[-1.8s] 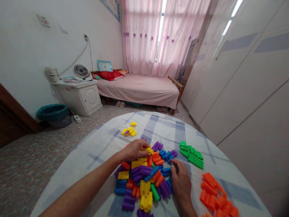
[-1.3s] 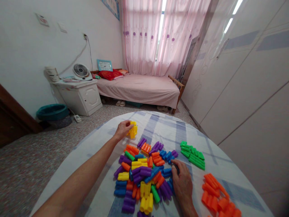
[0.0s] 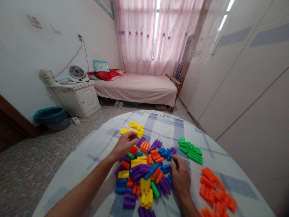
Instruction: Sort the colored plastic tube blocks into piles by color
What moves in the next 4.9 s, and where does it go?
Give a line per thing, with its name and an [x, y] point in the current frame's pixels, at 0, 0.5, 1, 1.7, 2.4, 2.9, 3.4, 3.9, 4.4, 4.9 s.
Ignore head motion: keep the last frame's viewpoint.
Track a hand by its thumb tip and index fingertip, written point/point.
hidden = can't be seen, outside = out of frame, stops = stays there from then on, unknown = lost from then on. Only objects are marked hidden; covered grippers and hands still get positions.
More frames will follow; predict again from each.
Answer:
small yellow tube block: hidden [165, 158] [174, 156] [132, 132] [127, 132] [124, 132] stops
orange tube block: [144, 146] [144, 146] [144, 146] [144, 146] [144, 146] [148, 146] [161, 161] [184, 164] [205, 185] hidden
left hand: [138, 139]/[139, 138] [158, 159]/[162, 158] [154, 158]/[158, 154] [134, 135]/[136, 131] [129, 135]/[132, 131] [148, 148]/[151, 144] [161, 167]/[166, 156] [129, 152]/[131, 146] [120, 149]/[126, 148] [120, 149]/[126, 150]
right hand: [173, 162]/[172, 157] [167, 163]/[167, 151] [174, 161]/[173, 154] [174, 159]/[172, 153] [173, 159]/[171, 154] [173, 160]/[171, 154] [168, 161]/[166, 154] [188, 162]/[185, 155] [205, 182]/[202, 176] [160, 157]/[153, 148]

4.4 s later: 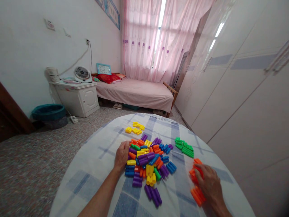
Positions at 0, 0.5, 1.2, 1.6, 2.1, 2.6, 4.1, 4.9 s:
orange tube block: [156, 148] [156, 147] [172, 147] [201, 166] [199, 163] stops
orange tube block: [159, 152] [159, 152] [159, 152] [159, 152] [159, 152] [156, 150] [188, 170] [188, 170]
left hand: [128, 142]/[132, 142] [128, 142]/[133, 144] [129, 143]/[132, 145] [129, 143]/[132, 146] [129, 143]/[132, 146] [129, 143]/[132, 145] [131, 143]/[132, 144] [135, 142]/[136, 141]
right hand: [195, 170]/[193, 166] [160, 151]/[155, 144] [175, 152]/[175, 147] [206, 171]/[205, 167] [176, 157]/[173, 152] [159, 151]/[157, 152] [172, 156]/[171, 152] [171, 156]/[167, 153]

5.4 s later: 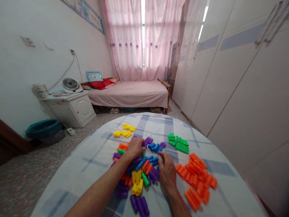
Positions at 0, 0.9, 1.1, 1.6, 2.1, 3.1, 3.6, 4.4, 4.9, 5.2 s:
purple tube block: [135, 137] [139, 141] [140, 141] [141, 142] [140, 136] [148, 129] stops
purple tube block: [148, 141] [148, 141] [148, 141] [148, 141] [148, 141] [150, 140] [151, 133] stops
small purple tube block: [163, 145] [163, 145] [163, 145] [163, 145] [163, 145] [163, 145] [163, 145] [164, 144] [154, 132] [155, 135]
left hand: [144, 147]/[144, 144] [139, 140]/[139, 138] [139, 140]/[139, 138] [141, 141]/[141, 138] [142, 131]/[141, 133] [149, 145]/[149, 137] [150, 136]/[151, 129] [164, 148]/[164, 143] [152, 133]/[155, 130] [128, 140]/[130, 138]

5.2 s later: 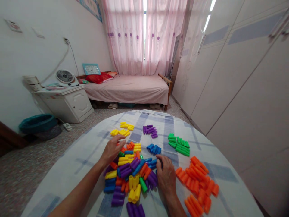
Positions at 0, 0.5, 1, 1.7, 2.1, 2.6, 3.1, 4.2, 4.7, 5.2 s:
long yellow tube block: [125, 161] [125, 161] [125, 161] [125, 161] [125, 161] [125, 161] [127, 162] [124, 152] [116, 131] [119, 128]
left hand: [125, 141]/[127, 139] [112, 153]/[117, 151] [115, 158]/[119, 154] [114, 153]/[117, 150] [117, 154]/[123, 149] [115, 153]/[120, 150] [121, 162]/[124, 156] [119, 155]/[123, 151] [115, 133]/[114, 129] [126, 138]/[128, 133]

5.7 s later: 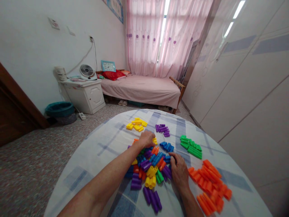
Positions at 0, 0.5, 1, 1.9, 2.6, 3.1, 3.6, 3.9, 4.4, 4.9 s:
yellow tube block: [154, 141] [139, 123] [136, 126] hidden hidden hidden hidden hidden hidden hidden
yellow tube block: [134, 162] [134, 162] [132, 161] [134, 124] [135, 124] [135, 124] hidden hidden hidden hidden
left hand: [155, 145]/[154, 140] [141, 125]/[142, 120] [132, 164]/[134, 161] [134, 126]/[135, 122] [135, 143]/[138, 141] [132, 142]/[136, 141] stops

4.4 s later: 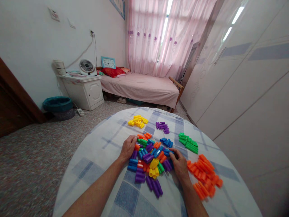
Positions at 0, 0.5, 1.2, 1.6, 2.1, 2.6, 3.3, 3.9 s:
left hand: [136, 137]/[139, 139] [136, 137]/[140, 139] [137, 138]/[140, 139] [137, 138]/[140, 139] [137, 139]/[140, 139] [137, 139]/[140, 139] [137, 139]/[140, 139] [142, 145]/[144, 141]

